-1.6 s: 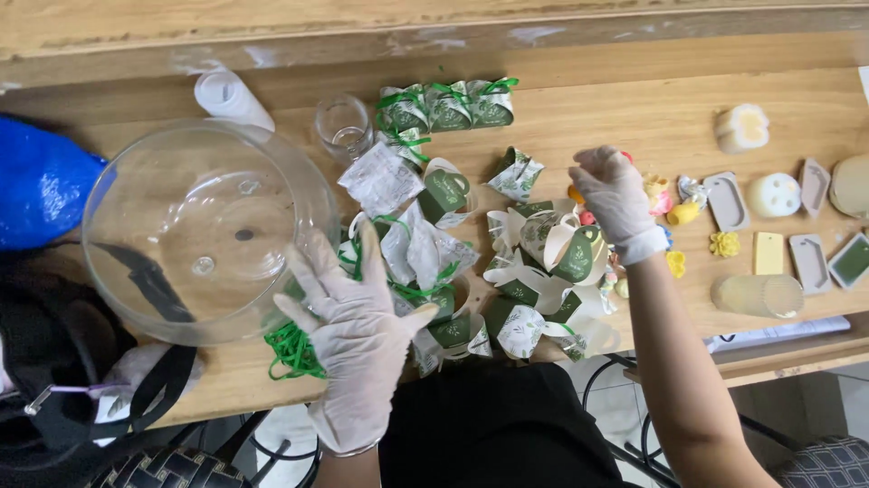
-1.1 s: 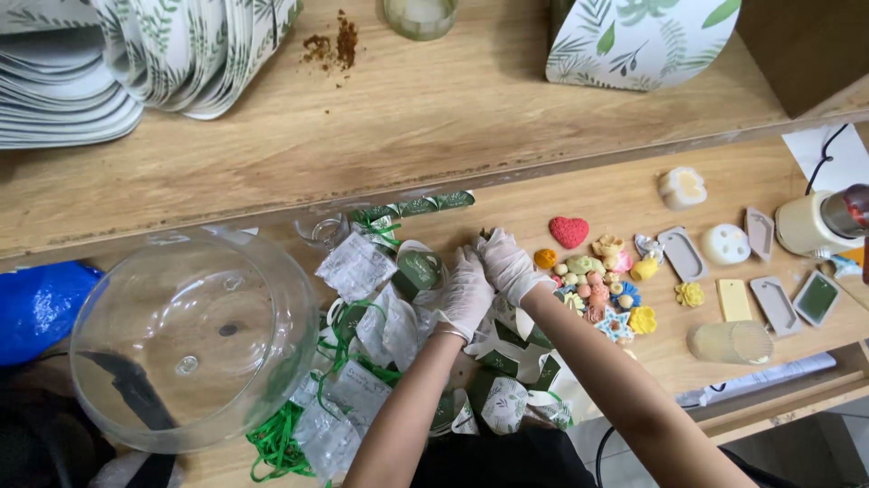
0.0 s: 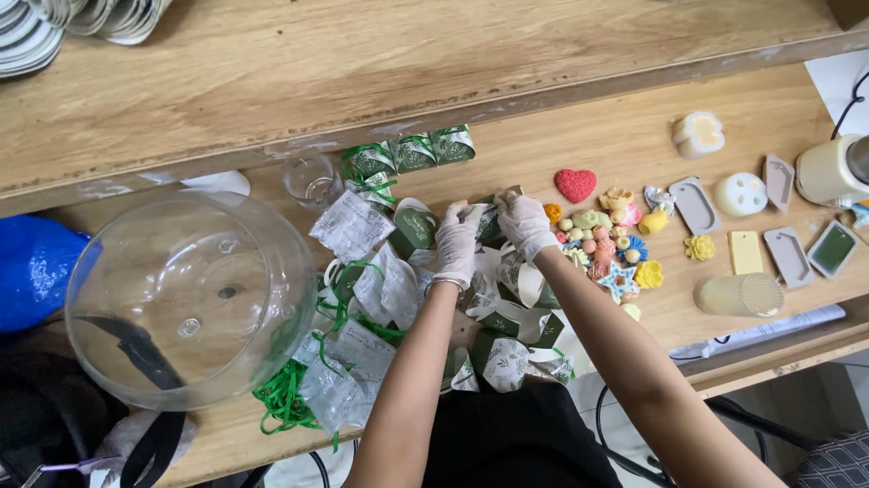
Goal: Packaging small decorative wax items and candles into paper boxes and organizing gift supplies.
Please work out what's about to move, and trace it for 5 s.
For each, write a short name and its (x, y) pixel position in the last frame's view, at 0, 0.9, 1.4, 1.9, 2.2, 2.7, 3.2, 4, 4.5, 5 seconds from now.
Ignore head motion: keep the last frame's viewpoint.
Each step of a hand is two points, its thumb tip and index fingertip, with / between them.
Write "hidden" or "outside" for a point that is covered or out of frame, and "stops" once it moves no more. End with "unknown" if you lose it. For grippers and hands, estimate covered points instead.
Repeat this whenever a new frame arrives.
green and white paper gift box: (492, 213) (482, 220) (485, 220) (428, 223) stops
pale yellow wax figure: hidden (482, 227) (492, 214) (485, 253) (449, 270) (400, 303) (342, 321) (362, 342) (397, 351) (530, 339)
printed clear plastic sachet: hidden (480, 227) (490, 215) (474, 247) (445, 269) (406, 306) (361, 326) (358, 340) (391, 344) (396, 325)
left hand: (479, 206)/(466, 202) (456, 236)/(448, 214) (462, 249)/(433, 211) (476, 247)/(451, 207) (433, 286)/(430, 260) (394, 325)/(388, 305) (335, 335)/(324, 310) (343, 360)/(333, 345) (375, 360)/(358, 351) (367, 329)/(339, 297)
right hand: (496, 198)/(500, 200) (502, 208)/(499, 210) (483, 232)/(503, 204) (483, 284)/(459, 217) (451, 298)/(451, 235) (418, 326)/(426, 304) (428, 337)/(417, 319) (397, 352)/(377, 328) (422, 359)/(395, 322) (567, 340)/(531, 314)

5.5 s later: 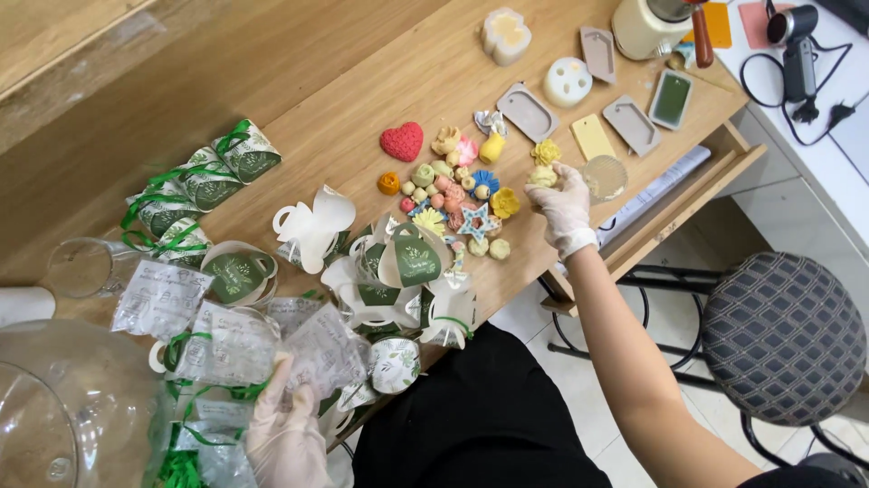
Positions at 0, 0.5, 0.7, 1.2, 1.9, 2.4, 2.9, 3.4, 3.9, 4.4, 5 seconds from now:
pale yellow wax figure: (542, 179) (506, 159) (499, 152) (486, 167) (464, 193) stops
printed clear plastic sachet: (323, 351) (282, 404) (253, 423) (201, 460) (204, 466) (196, 467) (248, 417) (295, 406) (288, 433) (253, 478) (181, 481)
printed clear plastic sachet: (228, 344) (228, 344) (228, 344) (228, 344) (228, 344) (228, 344) (228, 344) (228, 344) (228, 344) (210, 370) (188, 278)
green ribbon strand: hidden hidden hidden hidden hidden hidden (77, 470) (77, 470) (77, 470) (77, 470) outside
left hand: (306, 395)/(285, 367) (297, 444)/(258, 433) (253, 474)/(235, 471) (235, 471)/(195, 470) (235, 470)/(152, 487) (225, 457)/outside (245, 423)/(230, 413) (251, 446)/(247, 446) (315, 455)/(317, 456) outside outside
right hand: (526, 188)/(548, 163) (501, 162)/(515, 149) (504, 159)/(521, 139) (410, 214)/(405, 205) (370, 282)/(361, 260) (309, 366)/(282, 344) (267, 425)/(252, 408) (333, 369)/(324, 359) (358, 332)/(361, 333) (219, 391)/(153, 388) (134, 289)/(129, 286)

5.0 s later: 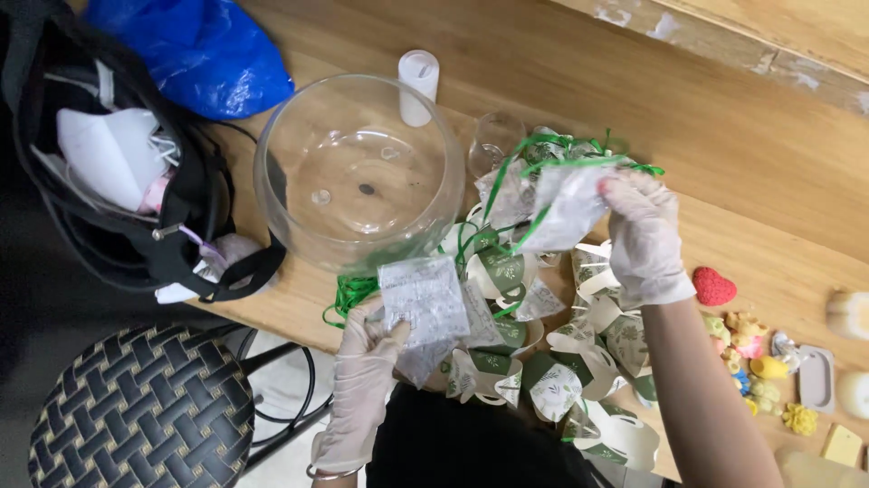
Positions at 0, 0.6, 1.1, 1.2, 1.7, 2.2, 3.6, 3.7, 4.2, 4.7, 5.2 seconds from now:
printed clear plastic sachet: (424, 300) (452, 241) (426, 287) (421, 296) (399, 335) (472, 328) hidden hidden hidden hidden hidden
printed clear plastic sachet: (568, 206) (616, 249) (463, 332) (445, 343) hidden hidden hidden hidden hidden hidden hidden
printed clear plastic sachet: (505, 194) (505, 194) (505, 194) (505, 194) (484, 193) (519, 215) hidden hidden hidden hidden hidden
stack of printed plastic sachets: hidden hidden (462, 337) (448, 347) (401, 343) (472, 331) (422, 334) (434, 331) (427, 328) (382, 341) (323, 352)
green ribbon strand: (532, 169) (490, 238) (490, 238) (490, 238) hidden hidden hidden hidden hidden hidden hidden
left hand: (406, 327)/(390, 304) (438, 289)/(437, 248) (421, 360)/(400, 280) (428, 354)/(410, 298) (383, 337)/(331, 298) (442, 304)/(452, 283) (407, 349)/(418, 325) (419, 347)/(434, 324) (410, 340)/(430, 327) (358, 338)/(370, 338) (314, 371)/(288, 344)
right hand: (611, 192)/(618, 190) (662, 231)/(675, 229) (480, 305)/(493, 280) (459, 322)/(474, 282) (469, 235)/(468, 217) (572, 278)/(567, 264) (547, 315)/(551, 292) (571, 307)/(572, 301) (447, 393)/(445, 387) (429, 397)/(422, 394) (473, 371)/(451, 359)

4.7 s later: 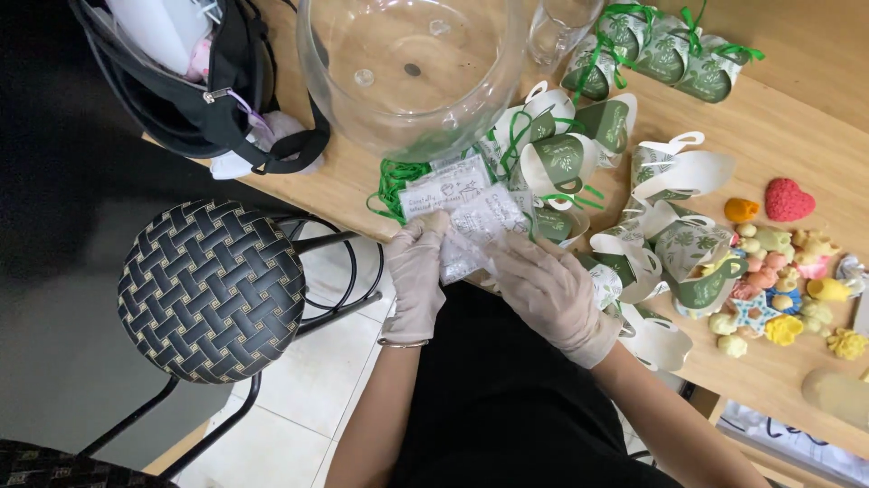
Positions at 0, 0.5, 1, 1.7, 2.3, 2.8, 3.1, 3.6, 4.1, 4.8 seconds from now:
stack of printed plastic sachets: (462, 217) (401, 225) (345, 284) (440, 213) (448, 258) (433, 242) (446, 239) (387, 221) (378, 243) (441, 260)
printed clear plastic sachet: hidden hidden (413, 212) (444, 189) hidden hidden hidden hidden hidden hidden
printed clear plastic sachet: (497, 216) (497, 216) (497, 216) (497, 216) (497, 216) (543, 203) (470, 158) hidden hidden hidden
printed clear plastic sachet: hidden hidden hidden hidden hidden (448, 228) (448, 228) (448, 228) (453, 241) (447, 248)
green ribbon strand: hidden hidden hidden hidden hidden hidden hidden (474, 204) (474, 204) (473, 231)
left hand: (436, 214)/(447, 216) (393, 240)/(368, 215) (318, 296)/(278, 280) (426, 211)/(436, 204) (447, 237)/(443, 232) (413, 218)/(420, 219) (432, 220)/(435, 217) (367, 207)/(369, 197) (357, 225)/(315, 182) (429, 234)/(433, 214)
right hand: (505, 272)/(501, 266) (549, 258)/(528, 242) (424, 258)/(427, 217) (461, 237)/(452, 189) (468, 243)/(491, 235) (592, 213)/(611, 215) (495, 230)/(511, 217) (425, 270)/(434, 259) (486, 227)/(497, 202) (448, 292)/(447, 281)

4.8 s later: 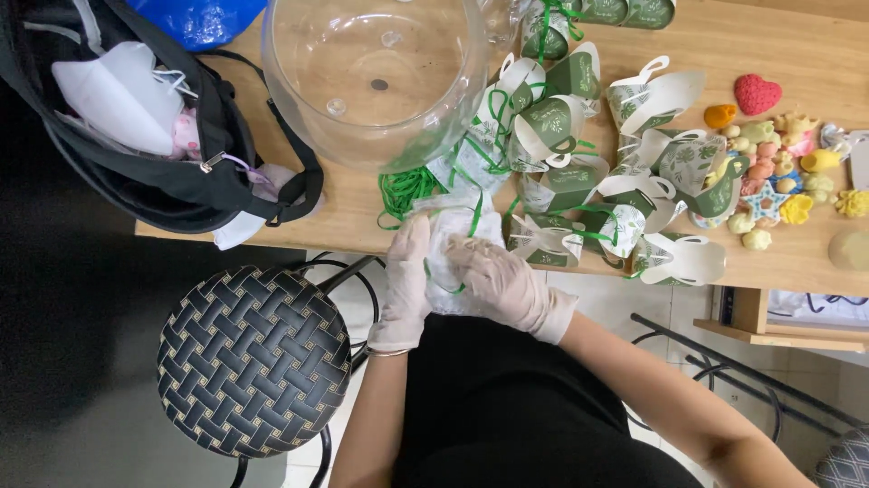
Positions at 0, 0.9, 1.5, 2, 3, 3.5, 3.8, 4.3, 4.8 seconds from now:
stack of printed plastic sachets: (455, 255) (467, 269) (417, 264) (404, 262) (479, 261) (472, 248) (473, 239) (480, 241) (480, 245)
green ribbon strand: (477, 217) (433, 235) (600, 139) (636, 126) stops
left hand: (435, 234)/(432, 214) (481, 273)/(463, 218) (383, 256)/(384, 234) (377, 258)/(374, 245) (478, 250)/(463, 230) (466, 238)/(450, 222) (475, 238)/(460, 228) (461, 230)/(461, 214) (469, 228)/(465, 213)
right hand: (473, 282)/(468, 273) (469, 235)/(464, 240) (599, 126)/(631, 90) (471, 162)/(478, 165) (477, 227)/(481, 217) (562, 171)/(583, 132) (492, 224)/(505, 214) (500, 240)/(514, 221) (514, 237)/(524, 239)

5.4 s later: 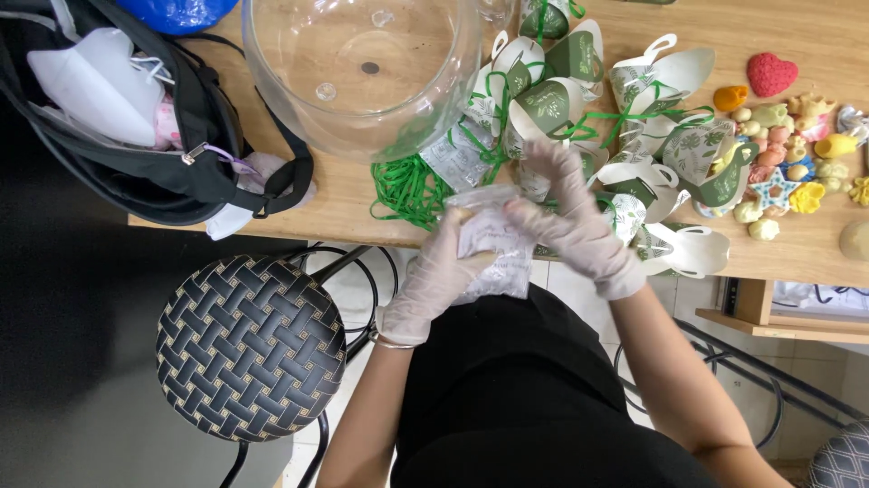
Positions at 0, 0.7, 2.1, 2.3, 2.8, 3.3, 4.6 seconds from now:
stack of printed plastic sachets: (492, 244) (477, 243) (453, 255) (455, 254) (398, 251) (387, 237) (434, 238)
printed clear plastic sachet: (460, 156) (460, 156) (460, 156) (460, 156) (460, 156) (471, 140) (499, 128)
left hand: (497, 257)/(477, 208) (478, 256)/(457, 226) (448, 251)/(335, 208) (443, 237)/(444, 217) (387, 247)/(385, 243) (366, 232)/(366, 220) (425, 232)/(419, 212)
right hand: (499, 217)/(515, 164) (493, 185)/(488, 165) (466, 241)/(464, 203) (469, 230)/(468, 214) (458, 180)/(465, 179) (491, 141)/(490, 140) (540, 120)/(538, 118)

